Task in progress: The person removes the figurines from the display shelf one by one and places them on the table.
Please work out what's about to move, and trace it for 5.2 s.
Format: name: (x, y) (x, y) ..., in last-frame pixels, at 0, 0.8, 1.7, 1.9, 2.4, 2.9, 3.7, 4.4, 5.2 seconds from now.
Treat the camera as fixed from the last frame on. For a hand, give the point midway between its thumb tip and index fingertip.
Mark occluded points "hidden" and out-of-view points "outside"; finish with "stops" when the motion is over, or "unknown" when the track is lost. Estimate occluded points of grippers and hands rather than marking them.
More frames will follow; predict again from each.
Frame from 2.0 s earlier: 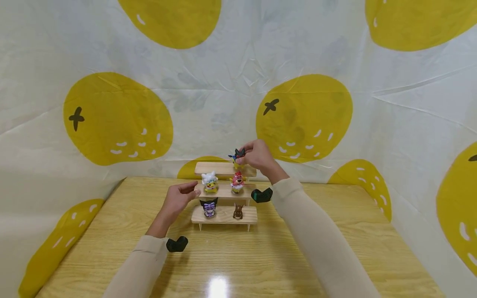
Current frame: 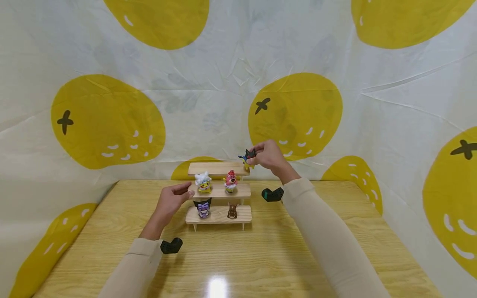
black and yellow figurine: (248, 159) (255, 160) (260, 163) (261, 164) (264, 166) (265, 167) (268, 169) (269, 173) (269, 176)
right hand: (252, 158) (258, 160) (263, 162) (264, 164) (267, 165) (268, 167) (271, 170) (273, 173) (273, 176)

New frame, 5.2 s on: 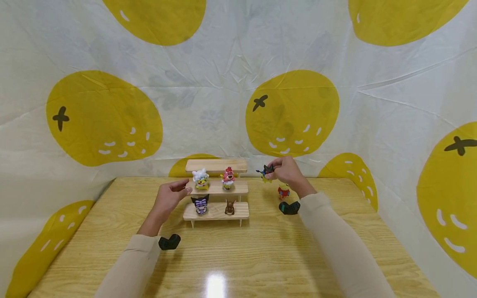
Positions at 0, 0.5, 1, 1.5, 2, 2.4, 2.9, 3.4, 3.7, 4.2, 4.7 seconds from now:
black and yellow figurine: (267, 173) (267, 175) (267, 177) (267, 180) (267, 181) (267, 182) (267, 184) (267, 185) stops
right hand: (270, 173) (270, 175) (270, 177) (270, 179) (270, 181) (270, 183) (270, 185) (270, 186) stops

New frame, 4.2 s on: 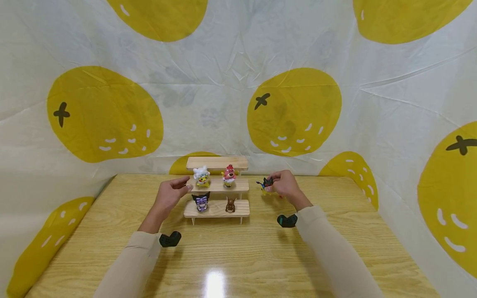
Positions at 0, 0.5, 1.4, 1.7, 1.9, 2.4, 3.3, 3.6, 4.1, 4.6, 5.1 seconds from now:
black and yellow figurine: (267, 185) (265, 187) (265, 188) (265, 188) (264, 188) (261, 188) (261, 190) stops
right hand: (271, 186) (270, 187) (270, 189) (270, 190) (269, 189) (268, 190) (269, 186) (269, 180) (259, 181) (247, 179) (235, 178)

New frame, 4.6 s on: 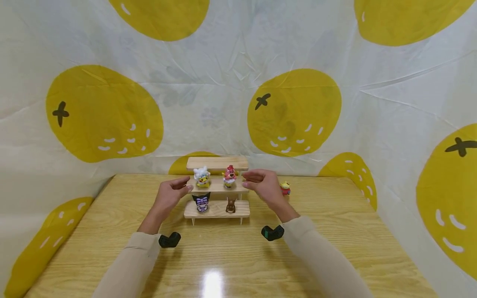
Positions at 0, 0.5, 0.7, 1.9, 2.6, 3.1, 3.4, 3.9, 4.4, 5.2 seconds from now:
pink bear figurine: (230, 176) (230, 176) (230, 176) (237, 178) (244, 178) (250, 178) (255, 178) (261, 180) (266, 181) (272, 184)
right hand: (247, 179) (235, 178) (233, 177) (237, 181) (245, 181) (252, 180) (256, 181) (263, 182) (267, 183) (274, 186)

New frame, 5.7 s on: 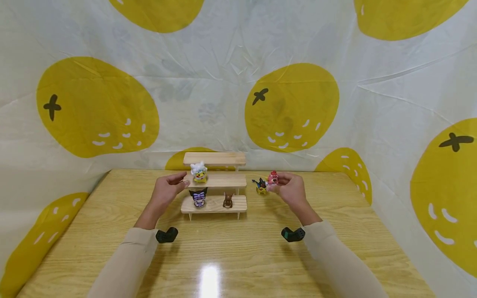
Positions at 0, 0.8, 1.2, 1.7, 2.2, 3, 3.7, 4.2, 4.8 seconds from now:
pink bear figurine: (273, 180) (278, 182) (280, 184) (281, 184) (283, 186) (285, 188) (285, 189) stops
right hand: (275, 182) (281, 184) (283, 185) (284, 186) (287, 187) (289, 190) (290, 191) stops

